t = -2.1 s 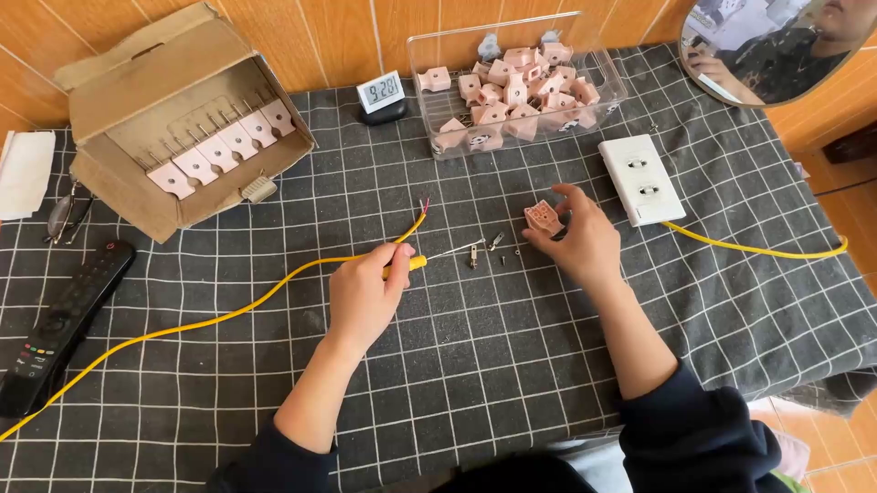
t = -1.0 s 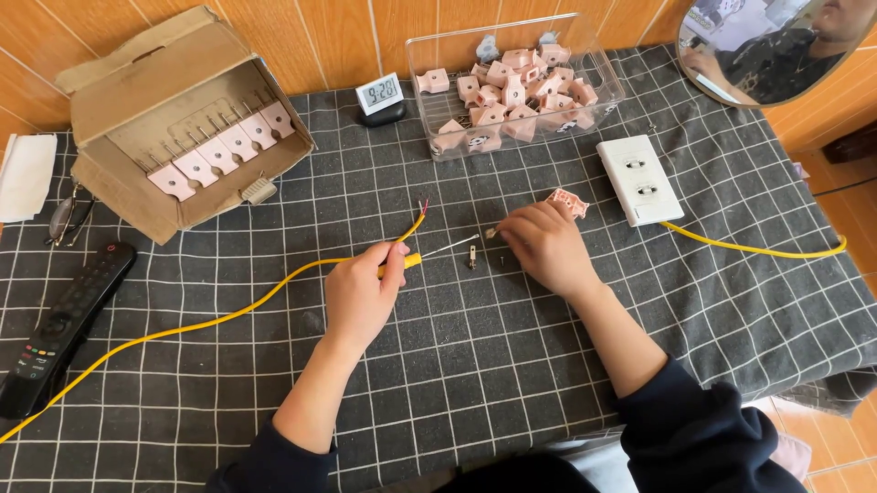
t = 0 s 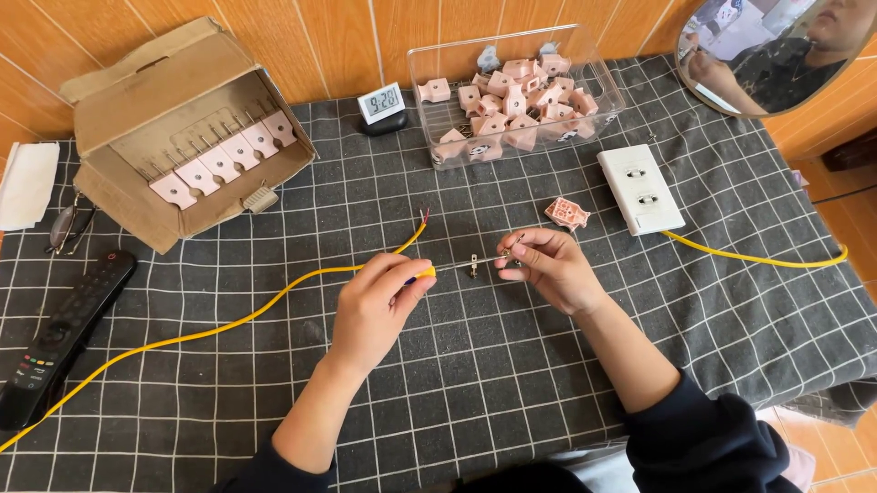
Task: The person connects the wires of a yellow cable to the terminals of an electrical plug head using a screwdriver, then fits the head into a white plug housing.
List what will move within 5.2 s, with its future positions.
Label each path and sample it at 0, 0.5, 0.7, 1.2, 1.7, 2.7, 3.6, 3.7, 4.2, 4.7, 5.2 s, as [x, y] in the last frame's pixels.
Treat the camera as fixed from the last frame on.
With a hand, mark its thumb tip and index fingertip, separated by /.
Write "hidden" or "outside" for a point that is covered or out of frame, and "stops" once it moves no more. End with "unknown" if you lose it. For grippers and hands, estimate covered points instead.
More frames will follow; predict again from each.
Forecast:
metal plug prong terminal: [508, 255] [504, 256] [504, 254] [502, 253] [503, 252] [497, 242] [489, 238] stops
metal plug prong terminal: [473, 266] [473, 266] [473, 266] [473, 266] [473, 266] [473, 266] [488, 255] [489, 254] [497, 248] stops
left hand: [431, 275]/[432, 265] [429, 278]/[430, 265] [426, 279]/[437, 266] [413, 264]/[419, 280] [420, 277]/[427, 254] [408, 255]/[413, 262] [405, 252]/[411, 258] [404, 252]/[410, 257] [427, 268]/[427, 255] [425, 271]/[433, 262] [421, 279]/[437, 279]
right hand: [515, 246]/[506, 243] [509, 250]/[503, 247] [508, 253]/[506, 252] [504, 252]/[501, 252] [505, 250]/[501, 250] [502, 244]/[500, 235] [472, 289]/[468, 282] [474, 285]/[467, 279] [506, 244]/[506, 237] stops

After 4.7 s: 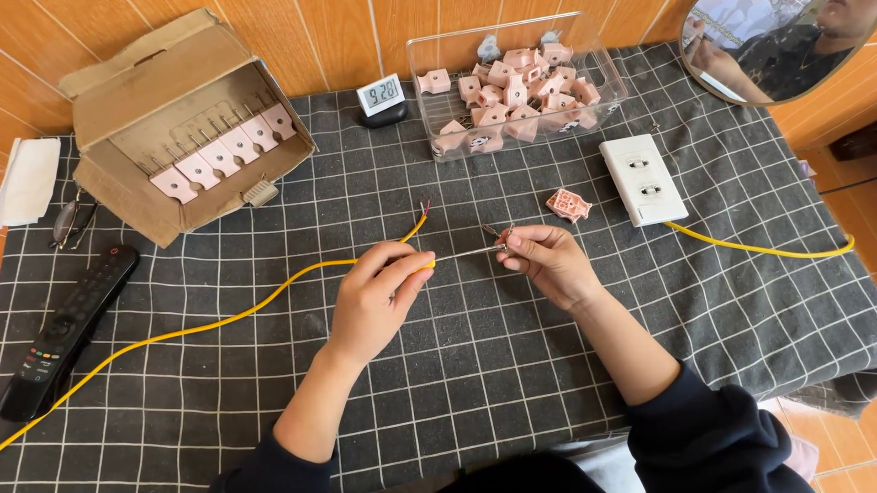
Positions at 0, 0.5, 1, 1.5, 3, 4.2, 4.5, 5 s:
yellow-handled screwdriver: [429, 263] [434, 265] [424, 264] [424, 272] [413, 277] stops
yellow cable with stripped wire ends: [255, 308] [255, 308] [255, 308] [255, 308] [273, 343] stops
metal plug prong terminal: [504, 244] [505, 242] [500, 246] [501, 247] [496, 260] [491, 271] stops
left hand: [426, 265]/[434, 256] [422, 274]/[438, 274] [414, 258]/[426, 254] [416, 257]/[426, 265] [433, 284]/[452, 276] [448, 306]/[487, 290] stops
right hand: [513, 237]/[504, 232] [512, 241]/[506, 236] [501, 245]/[503, 239] [502, 245]/[502, 239] [495, 259]/[493, 263] stops

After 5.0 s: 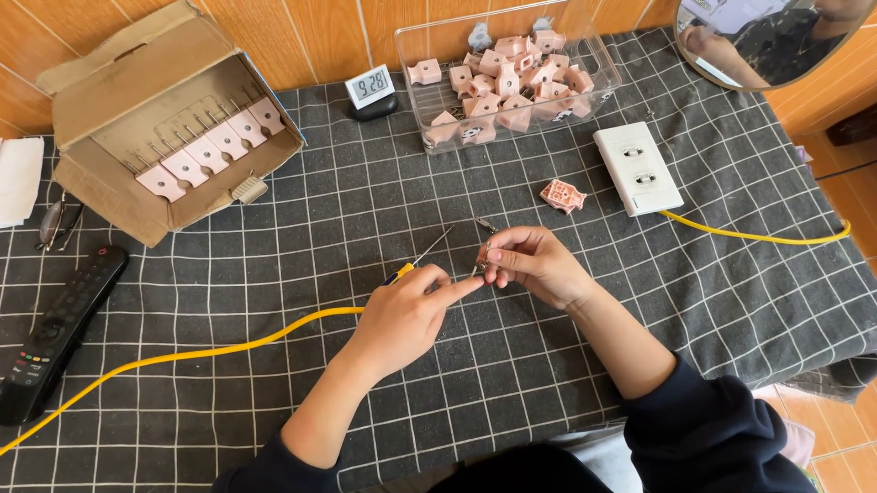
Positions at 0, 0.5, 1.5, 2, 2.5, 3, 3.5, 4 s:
yellow cable with stripped wire ends: [267, 340] [268, 341] [267, 343] [267, 340] [268, 338] [266, 361] stops
metal plug prong terminal: [485, 264] [484, 265] [486, 263] [484, 265] [484, 266] [482, 262] [490, 240] [491, 243]
left hand: [438, 302]/[480, 281] [437, 305]/[478, 286] [436, 302]/[476, 281] [437, 309]/[478, 293] [436, 313]/[476, 299] [407, 283]/[416, 256] [411, 273]/[415, 261] [406, 265]/[412, 265]
right hand: [488, 254]/[482, 252] [489, 258]/[481, 255] [492, 257]/[486, 254] [488, 258]/[482, 254] [485, 266]/[480, 262] [482, 264]/[480, 256] [495, 239]/[493, 234] [497, 242]/[496, 236]

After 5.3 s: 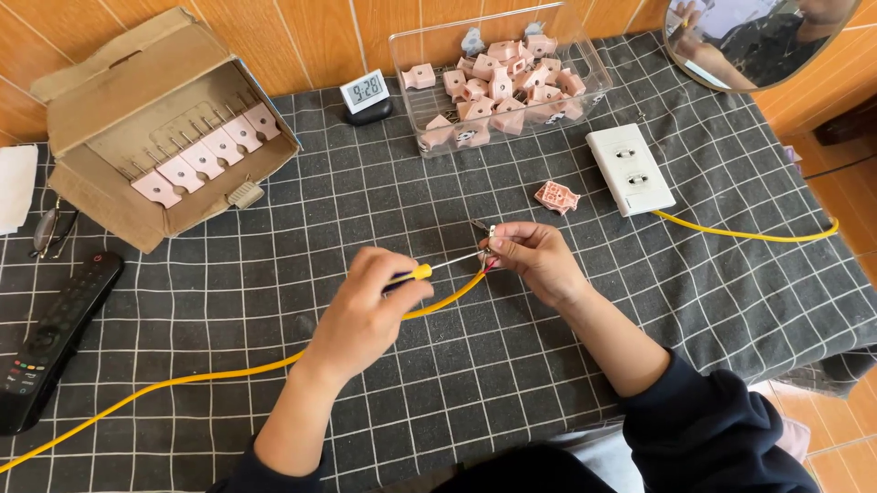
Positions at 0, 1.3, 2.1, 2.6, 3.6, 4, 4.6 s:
yellow-handled screwdriver: [421, 273] [435, 320] [428, 311] [430, 309] [431, 318] stops
metal plug prong terminal: [488, 242] [484, 243] [465, 221] [465, 215] [475, 222] stops
left hand: [407, 284]/[424, 293] [451, 304]/[445, 298] [444, 296]/[437, 290] [449, 296]/[445, 285] [449, 296]/[465, 274] [450, 298]/[466, 276] [443, 295]/[461, 273]

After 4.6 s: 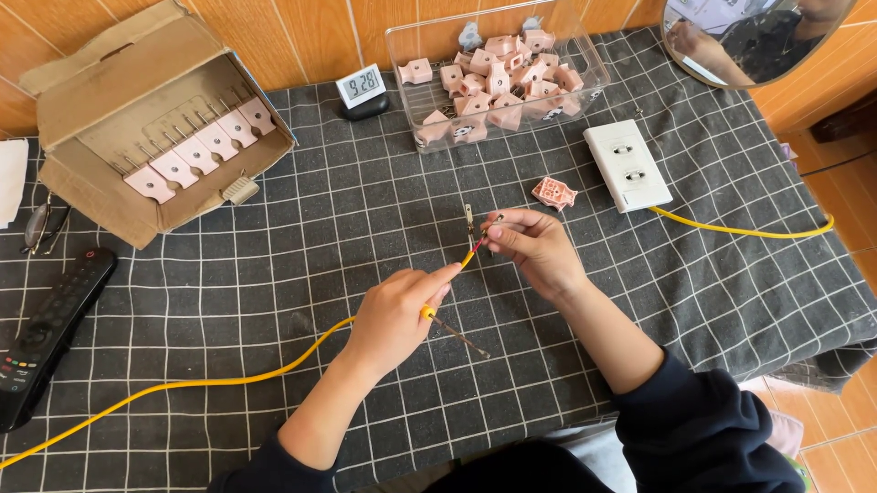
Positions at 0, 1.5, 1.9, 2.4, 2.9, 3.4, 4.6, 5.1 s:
yellow-handled screwdriver: [428, 312] [391, 255] [397, 272] [399, 263] [400, 271] [397, 275] [397, 270] [400, 263]
yellow cable with stripped wire ends: [271, 374] [252, 359] [255, 360] [258, 357] [257, 358] [251, 369] [255, 362] [255, 361]
metal plug prong terminal: [492, 225] [477, 243] [479, 246] [478, 244] [478, 245] [473, 257] [478, 250] [482, 243]
left hand: [442, 291]/[459, 268] [388, 271]/[395, 244] [394, 267]/[400, 266] [407, 278]/[408, 257] [389, 269]/[396, 260] [393, 273]/[402, 265] [378, 263]/[389, 247] [390, 270]/[421, 266]
right hand: [492, 229]/[490, 217] [483, 239]/[475, 230] [481, 245]/[474, 233] [480, 247]/[474, 237] [482, 245]/[475, 235] [475, 251]/[469, 241] [480, 252]/[475, 243] [487, 241]/[482, 234]

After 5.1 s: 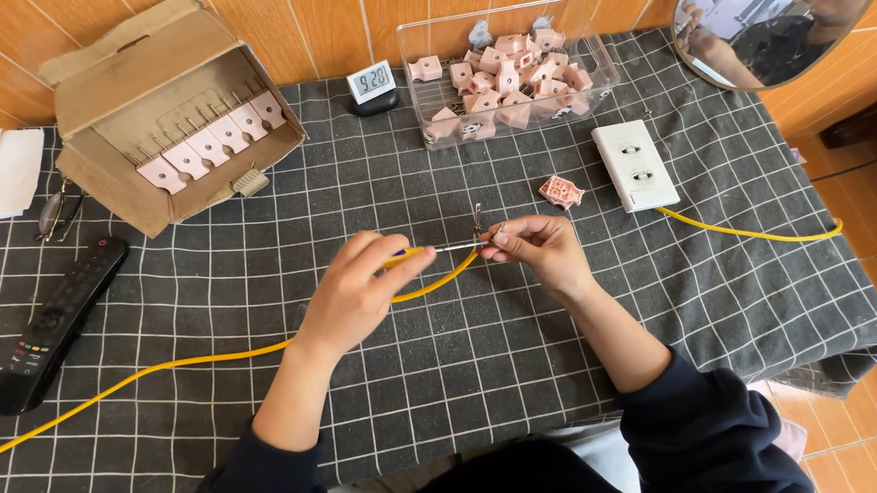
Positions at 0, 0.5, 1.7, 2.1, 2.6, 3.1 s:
yellow-handled screwdriver: [410, 253] [405, 240] [378, 254] stops
yellow cable with stripped wire ends: [263, 349] [263, 349] [265, 360] [273, 369] [276, 381] [279, 389]
metal plug prong terminal: [489, 238] [489, 235] [472, 220] [496, 242] stops
metal plug prong terminal: [478, 219] [477, 222] [457, 213] [482, 237] stops
pink ribbed plug housing half: [560, 192] [560, 192] [520, 208] [498, 233] [487, 239] [489, 240]
left hand: [399, 262]/[429, 259] [398, 256]/[399, 246] [447, 284]/[454, 270] [453, 292]/[474, 260] [453, 293]/[473, 263] [455, 298]/[477, 268]
right hand: [494, 237]/[489, 229] [492, 234]/[484, 227] [515, 219]/[514, 205] [484, 249]/[474, 225] [482, 253]/[466, 227] [479, 246]/[467, 235]

